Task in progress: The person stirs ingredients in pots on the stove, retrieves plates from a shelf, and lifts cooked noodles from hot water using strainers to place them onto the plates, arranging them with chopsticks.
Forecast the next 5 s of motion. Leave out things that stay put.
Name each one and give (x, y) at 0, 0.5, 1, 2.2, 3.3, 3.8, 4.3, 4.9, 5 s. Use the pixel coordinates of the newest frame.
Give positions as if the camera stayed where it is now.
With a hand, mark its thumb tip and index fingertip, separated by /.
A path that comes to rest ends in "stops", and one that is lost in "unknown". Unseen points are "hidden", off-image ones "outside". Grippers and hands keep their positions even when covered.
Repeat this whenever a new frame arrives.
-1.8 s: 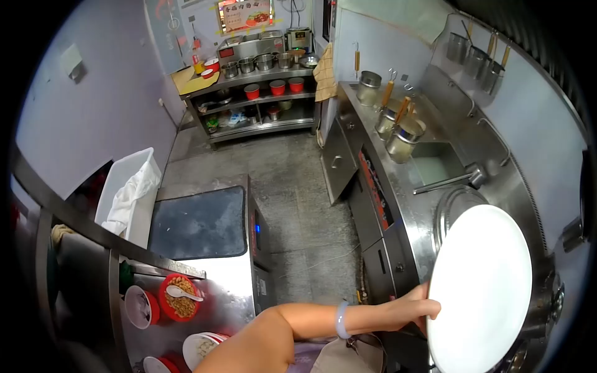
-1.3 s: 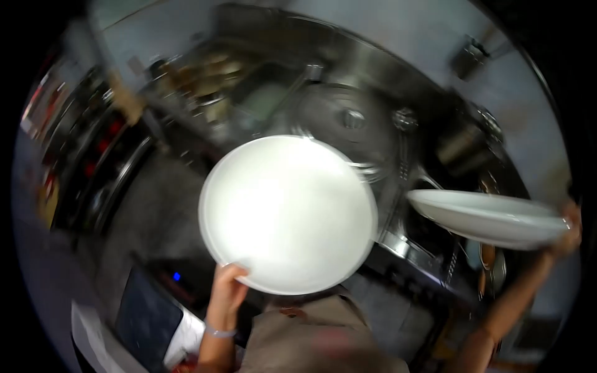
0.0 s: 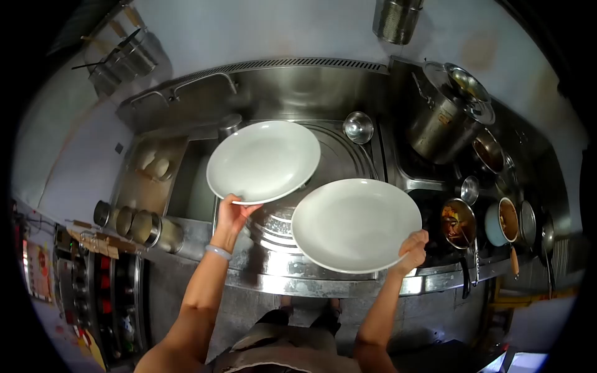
white plate: (263, 162) (294, 164) (303, 159) stops
white plate: (356, 226) (355, 234) (361, 256) stops
metal noodle strainer with wooden handle: (157, 231) (157, 231) (157, 231) (159, 241) (171, 185) (224, 132) (297, 125) (306, 95) (311, 86)
portion of cooked noodles: hidden hidden hidden (154, 238) (161, 187) (208, 144) (290, 159) (298, 167) (298, 167)
left hand: (240, 194)/(249, 184) (271, 195)/(281, 185) (292, 192)/(298, 196) (140, 293)/(148, 297) (131, 290)/(138, 292) (146, 275)/(152, 280) (158, 267)/(167, 273) (203, 133)/(221, 126) (213, 105)/(233, 102)
right hand: (418, 237)/(404, 249) (397, 260)/(411, 250) (392, 288)/(406, 278) (145, 266)/(144, 267) (158, 210)/(160, 215) (210, 181)/(214, 171) (305, 169)/(310, 145) (314, 142)/(321, 139) (318, 138)/(325, 135)

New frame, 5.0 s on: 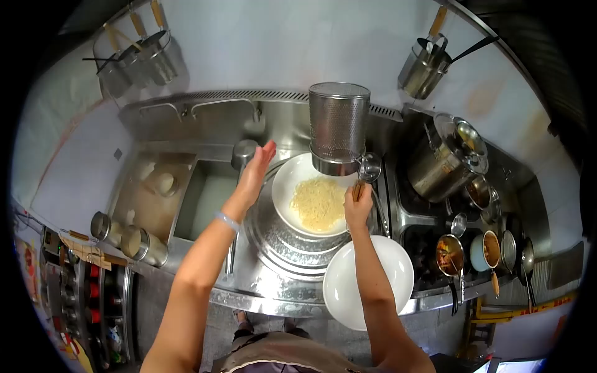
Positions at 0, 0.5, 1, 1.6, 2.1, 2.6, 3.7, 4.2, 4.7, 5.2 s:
metal noodle strainer with wooden handle: (339, 129) (350, 128) (340, 138) (240, 168) (159, 262) outside hidden hidden hidden hidden
long wooden stick: hidden hidden hidden hidden hidden hidden hidden hidden (120, 44) (96, 133)
left hand: (259, 145)/(272, 140) (260, 89)/(290, 95) (283, 95)/(300, 105) (224, 281)/(211, 256) (159, 307)/(148, 300) unknown
right hand: (351, 186)/(356, 183) (351, 196)/(357, 190) (347, 195)/(351, 194) (260, 210)/(253, 220) (163, 287)/(158, 301) (181, 302)/(183, 312) (148, 208)/(149, 217) (117, 195)/(121, 204) (121, 47)/(131, 44) (106, 153)/(112, 134)

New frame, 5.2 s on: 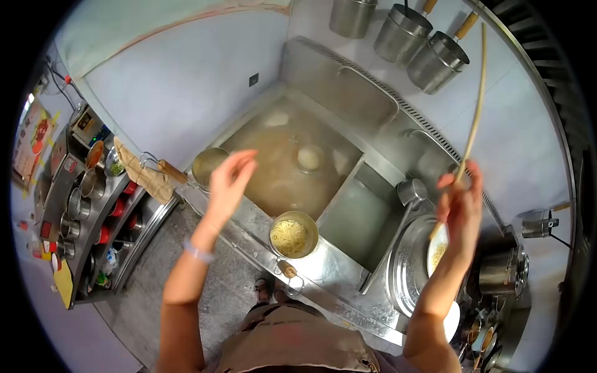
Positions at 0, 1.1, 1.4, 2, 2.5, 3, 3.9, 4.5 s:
metal noodle strainer with wooden handle: (309, 159) (298, 161) stops
long wooden stick: (469, 140) (334, 155) (323, 160) (324, 154) (324, 155) (325, 156) (326, 152) (329, 160)
left hand: (250, 160)/(254, 152) (289, 144)/(287, 141) (283, 143)/(281, 139) (284, 145)/(280, 144) (285, 144)/(281, 141) (285, 145)/(283, 141) (289, 144)/(286, 140) (290, 142)/(287, 137)
right hand: (462, 180)/(468, 157) (324, 149)/(326, 149) (314, 159)/(317, 157) (319, 149)/(321, 150) (318, 148)/(321, 149) (321, 149)/(324, 150) (322, 149)/(323, 149) (322, 155)/(324, 156)

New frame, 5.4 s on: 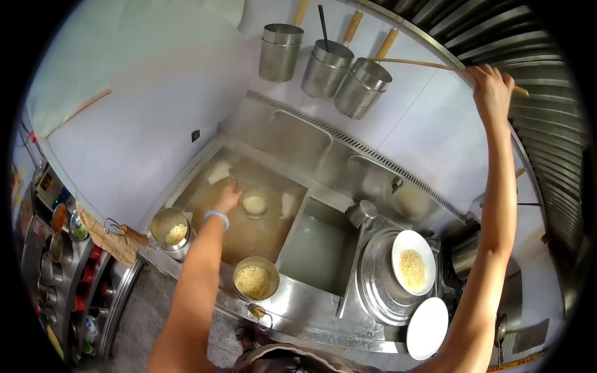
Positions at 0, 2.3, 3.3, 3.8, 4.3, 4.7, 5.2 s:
long wooden stick: (450, 68) (515, 160) hidden hidden hidden hidden hidden
long dark chopsticks: (528, 204) (548, 215) (434, 274) (418, 273) (412, 277) (429, 272) (451, 267)
portion of cooked noodles: (412, 269) (412, 269) (412, 269) (412, 269) (407, 268) (419, 269) (424, 270)
left hand: (241, 190)/(237, 185) outside/(334, 369) (400, 339)/(395, 340) (378, 352)/(375, 351) (374, 346)/(373, 345) (371, 343)/(369, 343) (364, 340)/(364, 340)
right hand: (480, 73)/(472, 68) (558, 236)/(555, 233) (469, 274)/(462, 271) (448, 275)/(443, 274) (443, 284)/(439, 281) (462, 285)/(458, 283) (479, 279)/(474, 276)

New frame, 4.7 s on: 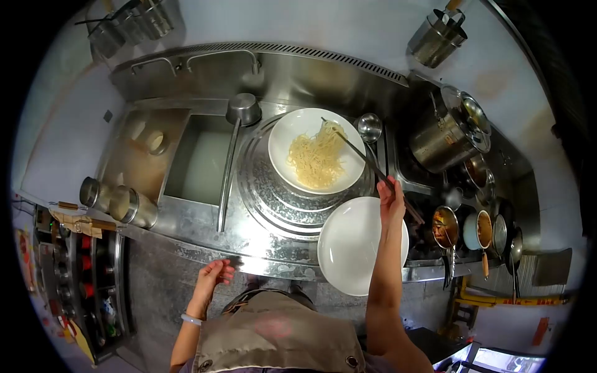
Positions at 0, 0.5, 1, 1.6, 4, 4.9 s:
long dark chopsticks: (371, 166) (399, 158) (421, 124) (491, 225) (375, 180) (360, 180)
left hand: (220, 260)/(228, 261) (212, 254)/(222, 255) (212, 248)/(224, 251) (231, 242)/(243, 247) unknown
right hand: (399, 180)/(390, 176) (420, 169)/(409, 163) (458, 165)/(448, 155) (503, 274)/(501, 261) (399, 183)/(390, 180) (385, 190)/(379, 187)

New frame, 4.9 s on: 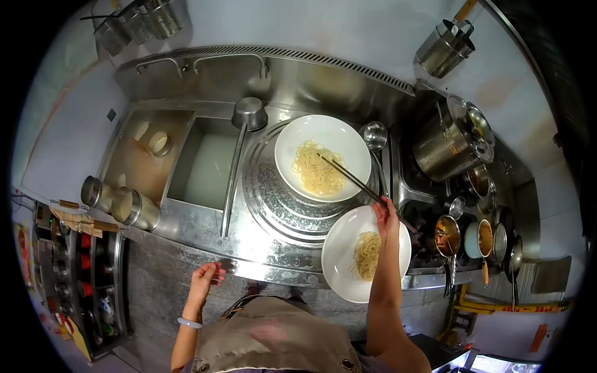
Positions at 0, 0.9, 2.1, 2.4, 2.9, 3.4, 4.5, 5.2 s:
long dark chopsticks: (366, 188) (365, 170) (421, 105) (425, 132) (430, 138) (464, 160) (418, 305) (414, 307)
right hand: (390, 199)/(384, 196) (392, 189)/(385, 186) (464, 153)/(455, 143) (460, 163)/(452, 154) (466, 175)/(458, 166) (490, 205)/(484, 195) (430, 305)/(422, 302) (429, 312)/(421, 308)

